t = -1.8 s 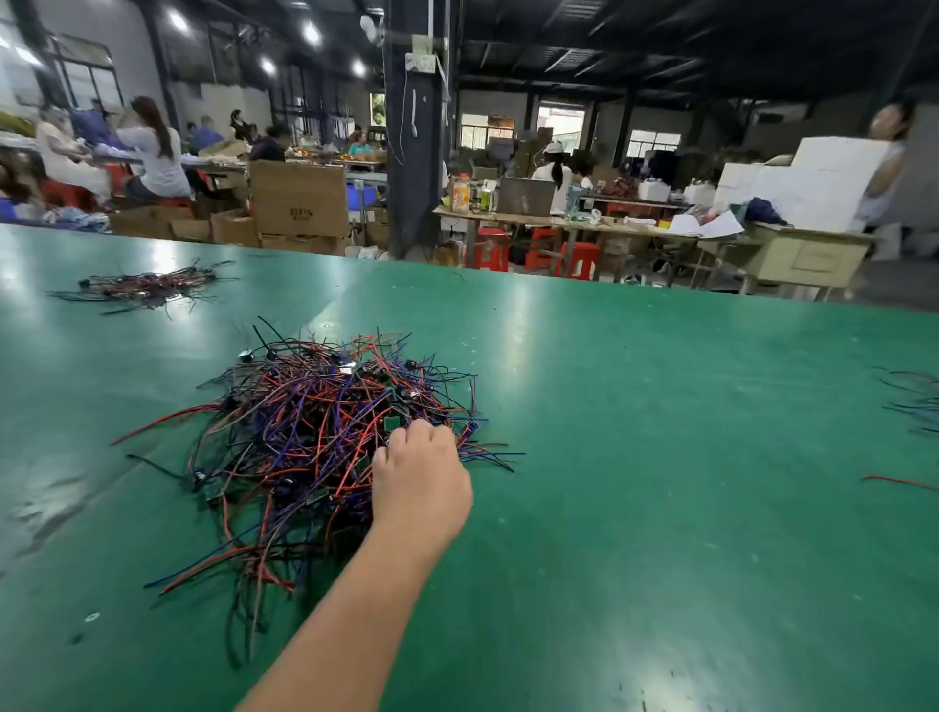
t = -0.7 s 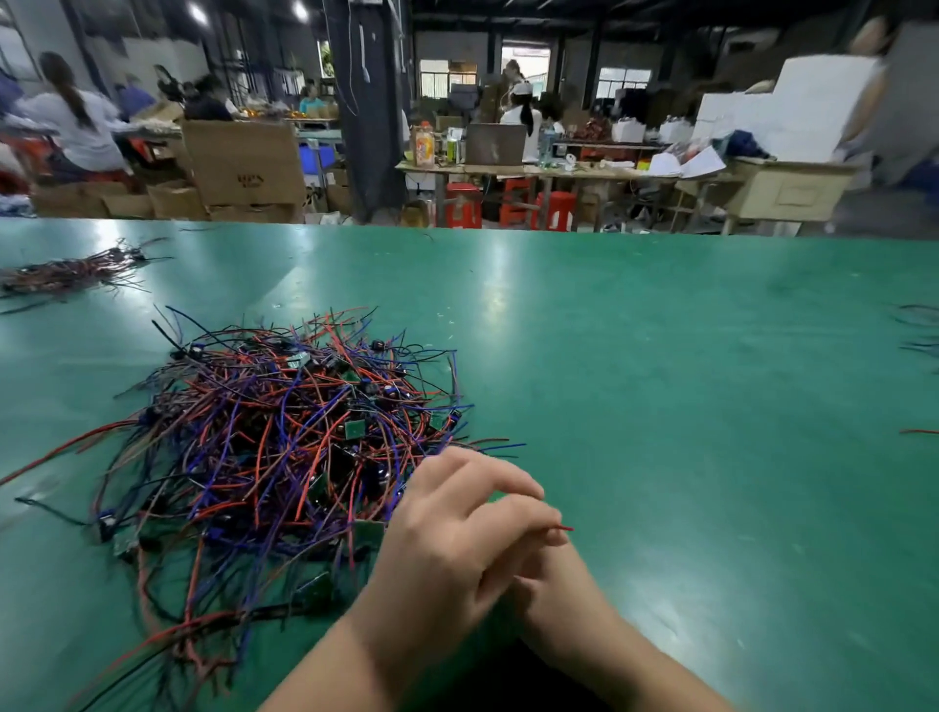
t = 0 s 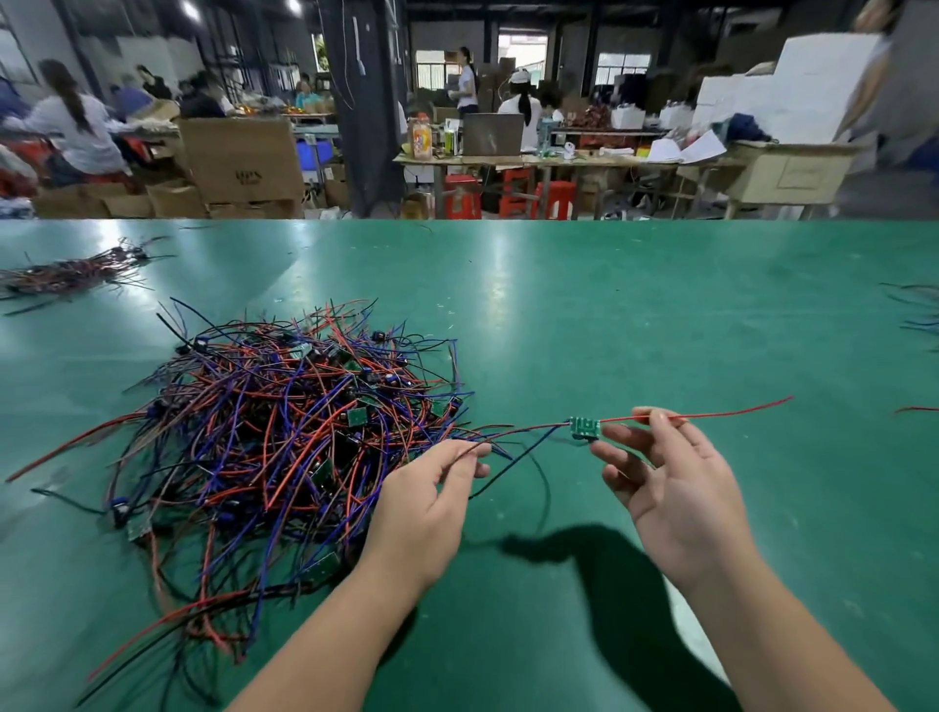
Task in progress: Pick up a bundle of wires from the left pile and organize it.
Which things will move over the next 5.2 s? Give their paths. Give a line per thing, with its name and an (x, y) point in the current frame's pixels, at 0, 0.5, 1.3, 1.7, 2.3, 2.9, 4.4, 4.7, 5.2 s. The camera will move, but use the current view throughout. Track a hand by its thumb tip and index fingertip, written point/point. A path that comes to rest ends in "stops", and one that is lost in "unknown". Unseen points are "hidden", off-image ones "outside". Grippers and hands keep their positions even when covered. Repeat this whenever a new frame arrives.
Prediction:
small circuit board with red, blue and black wires: (584, 429) (613, 435) (530, 510) (555, 523) (580, 554) (585, 467) (688, 462) (691, 440) (683, 434)
left hand: (469, 449)/(494, 451) (520, 472)/(586, 531) (569, 523)/(547, 534) (567, 524)/(557, 534) (578, 530)/(589, 530) (577, 514)/(570, 478) (437, 474)/(437, 445) (416, 462)/(410, 449) (432, 436)/(426, 430)
right hand: (647, 411)/(637, 416) (639, 417)/(647, 416) (533, 487)/(517, 487) (546, 495)/(552, 505) (666, 408)/(616, 426) (565, 454)/(555, 449) (678, 456)/(682, 466) (653, 463)/(672, 460) (626, 452)/(624, 417)

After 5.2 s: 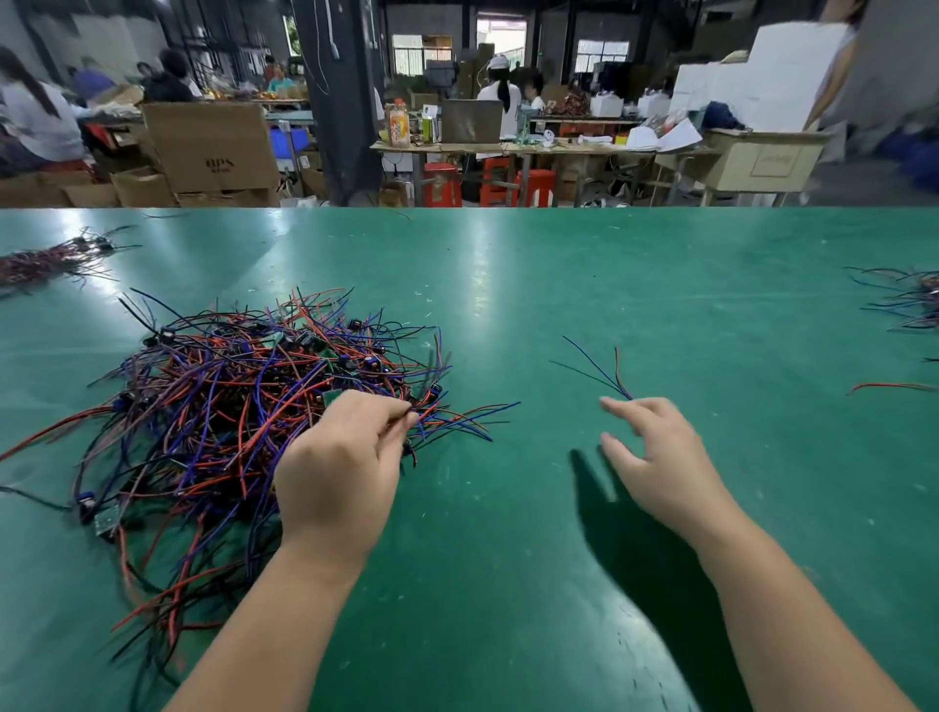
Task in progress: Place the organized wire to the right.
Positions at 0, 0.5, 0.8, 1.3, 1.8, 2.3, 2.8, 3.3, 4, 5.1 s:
small circuit board with red, blue and black wires: (384, 426) (410, 485) (474, 471) (548, 474) (602, 449) (520, 527) (505, 523) (554, 556) (478, 440) (547, 570)
left hand: (407, 422)/(401, 415) (446, 491)/(439, 467) (457, 524)/(409, 494) (495, 472)/(475, 467) (421, 438)/(428, 400) (565, 511)/(573, 526) (533, 508)/(534, 511) (570, 562)/(577, 553) (499, 464)/(463, 446) (567, 561)/(566, 554)
right hand: (600, 432)/(598, 399) (462, 477)/(452, 475) (582, 401)/(575, 404) (635, 390)/(625, 392) (652, 384)/(646, 382) (535, 428)/(536, 419) (498, 489)/(514, 493) (585, 418)/(592, 415) (525, 479)/(504, 469) (616, 394)/(614, 417)

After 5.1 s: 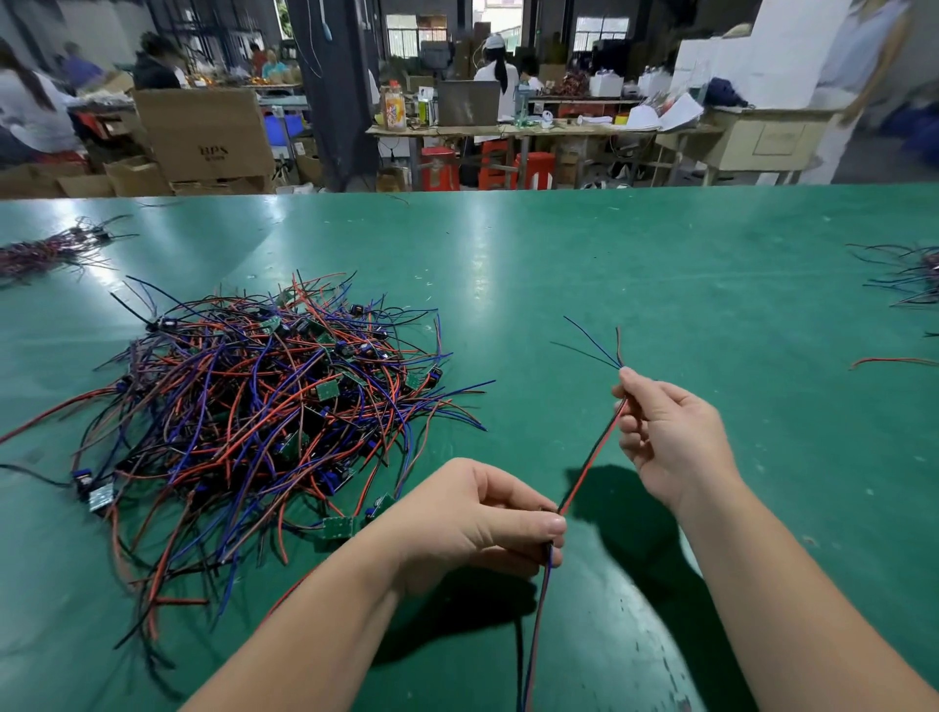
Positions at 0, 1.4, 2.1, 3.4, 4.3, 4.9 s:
small circuit board with red, blue and black wires: (550, 540) (652, 399) stops
small circuit board with red, blue and black wires: hidden (450, 439) (488, 441) (546, 498) (546, 448) (547, 527)
left hand: (569, 529)/(568, 523) (482, 429)/(470, 406) (442, 394)/(464, 382) (545, 509)/(564, 505) (519, 478)/(522, 453) (561, 517)/(559, 521)
right hand: (617, 370)/(615, 393) (541, 441)/(529, 431) (473, 467)/(473, 438) (606, 375)/(615, 380) (548, 420)/(541, 419) (608, 381)/(610, 386)

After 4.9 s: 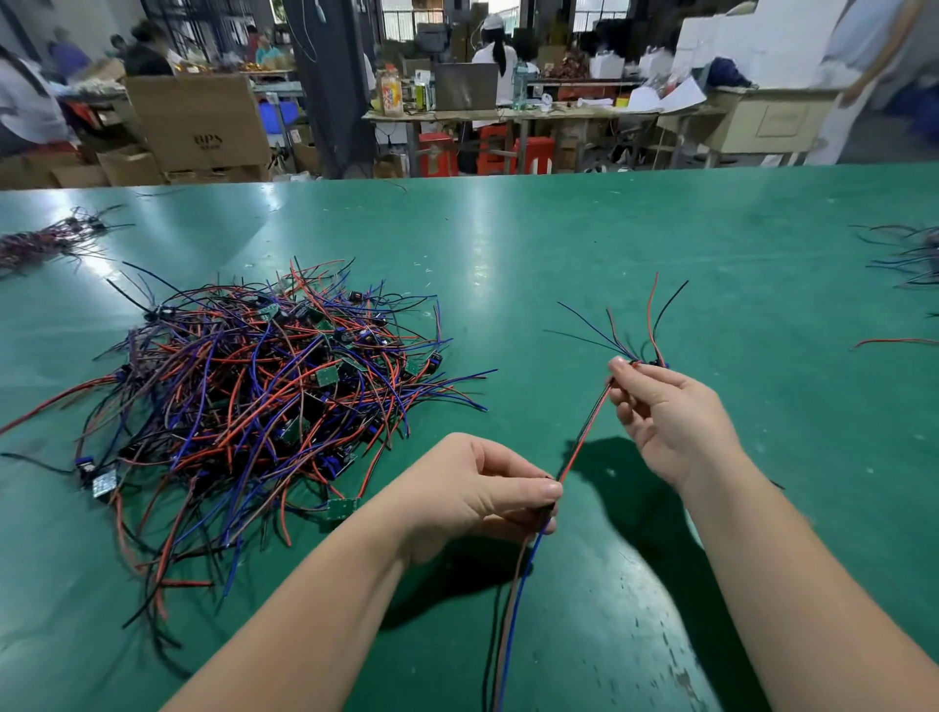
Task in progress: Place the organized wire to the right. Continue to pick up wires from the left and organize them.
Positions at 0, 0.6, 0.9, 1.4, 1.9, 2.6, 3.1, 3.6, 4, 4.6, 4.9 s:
small circuit board with red, blue and black wires: (547, 506) (553, 395) (679, 385) (663, 379) (671, 369) stops
small circuit board with red, blue and black wires: hidden hidden hidden (386, 420) (452, 405) (540, 345) (461, 369) (525, 442) (549, 474) (542, 492) (497, 413)
left hand: (562, 497)/(559, 501) (499, 423)/(512, 418) (418, 420)/(420, 392) (395, 412)/(407, 391) (512, 486)/(543, 483) (461, 406)/(481, 403) (468, 388)/(486, 395) (534, 456)/(537, 459) (557, 486)/(550, 485) (553, 503)/(572, 489) (517, 431)/(493, 412)
right hand: (608, 364)/(610, 368) (542, 409)/(560, 401) (696, 390)/(685, 378) (649, 385)/(636, 360) (514, 417)/(495, 401) (567, 391)/(566, 366) (518, 415)/(504, 416) (520, 430)/(523, 431) (568, 396)/(572, 389) (629, 359)/(618, 378) (536, 451)/(520, 429)

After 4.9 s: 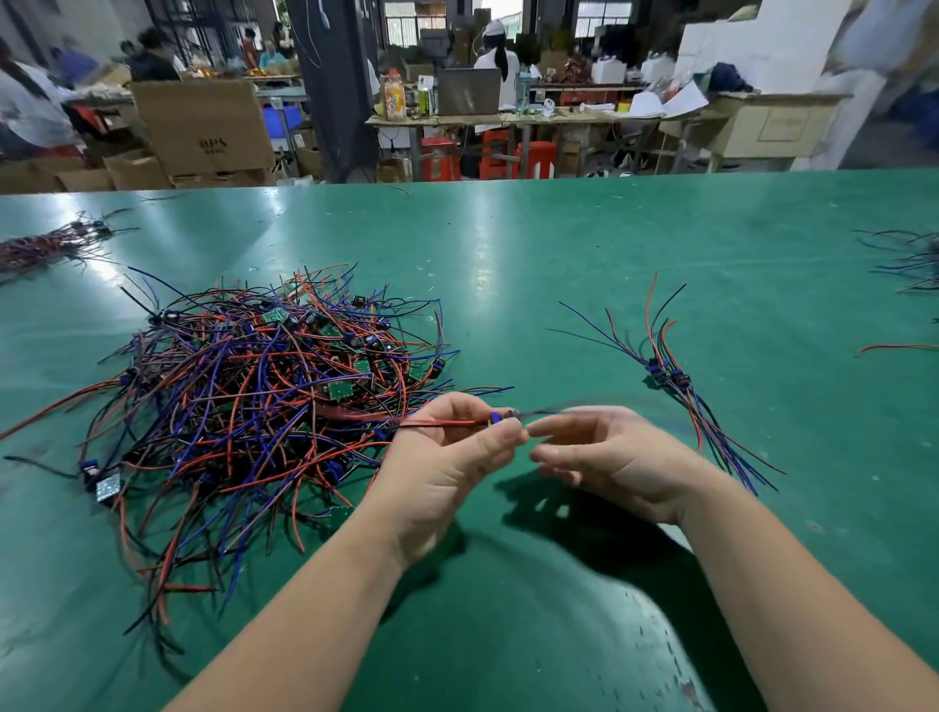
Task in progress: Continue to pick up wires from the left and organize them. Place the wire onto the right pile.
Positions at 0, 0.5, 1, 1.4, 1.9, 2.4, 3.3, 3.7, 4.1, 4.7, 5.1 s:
small circuit board with red, blue and black wires: (502, 420) (551, 441) (572, 520) (549, 499) (611, 375) (697, 390) (692, 383) stops
small circuit board with red, blue and black wires: hidden hidden hidden hidden hidden hidden (512, 427) (555, 416) (548, 423) (523, 445) (518, 450)
left hand: (520, 437)/(496, 417) (510, 469)/(534, 447) (576, 515)/(571, 511) (556, 494)/(551, 488) (496, 427)/(507, 417) (409, 428)/(411, 393) (494, 444)/(508, 363) (487, 408)/(473, 405) (480, 401)/(485, 371) (402, 357)/(360, 315) (537, 446)/(545, 463)
right hand: (539, 456)/(523, 434) (550, 408)/(542, 407) (594, 385)/(596, 390) (639, 355)/(613, 372) (608, 389)/(604, 364) (700, 398)/(691, 392) (486, 440)/(488, 426) (531, 415)/(520, 389) (535, 422)/(528, 404) (523, 428)/(524, 424) (520, 431)/(514, 430)

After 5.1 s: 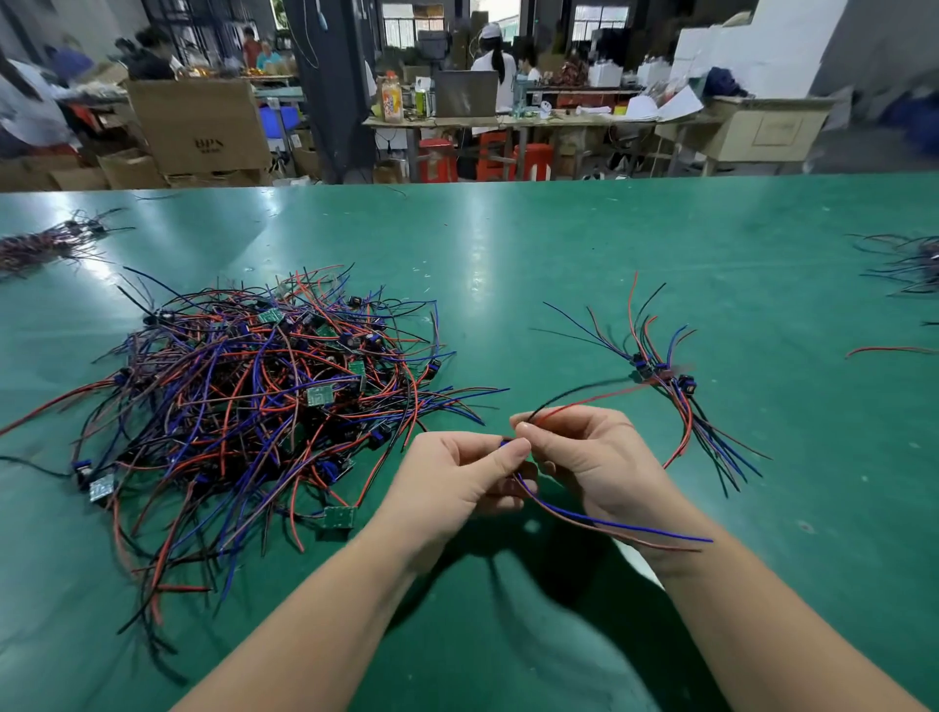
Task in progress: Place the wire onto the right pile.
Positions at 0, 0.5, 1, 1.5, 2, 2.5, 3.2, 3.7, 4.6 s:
small circuit board with red, blue and black wires: (512, 451) (532, 487) (532, 513) (480, 429) (536, 454) (546, 495) (576, 517) (506, 452) (688, 401)
left hand: (531, 446)/(539, 463) (549, 465)/(557, 482) (549, 500)/(556, 505) (506, 421)/(497, 422) (545, 489)/(533, 458) (552, 480)/(556, 497) (587, 509)/(587, 509) (510, 435)/(504, 439) (405, 428)/(414, 402)
right hand: (515, 432)/(509, 431) (574, 392)/(579, 394) (613, 371)/(623, 380) (527, 468)/(514, 449) (531, 426)/(528, 428) (534, 460)/(540, 466) (621, 357)/(638, 373) (493, 476)/(518, 438) (689, 408)/(679, 406)

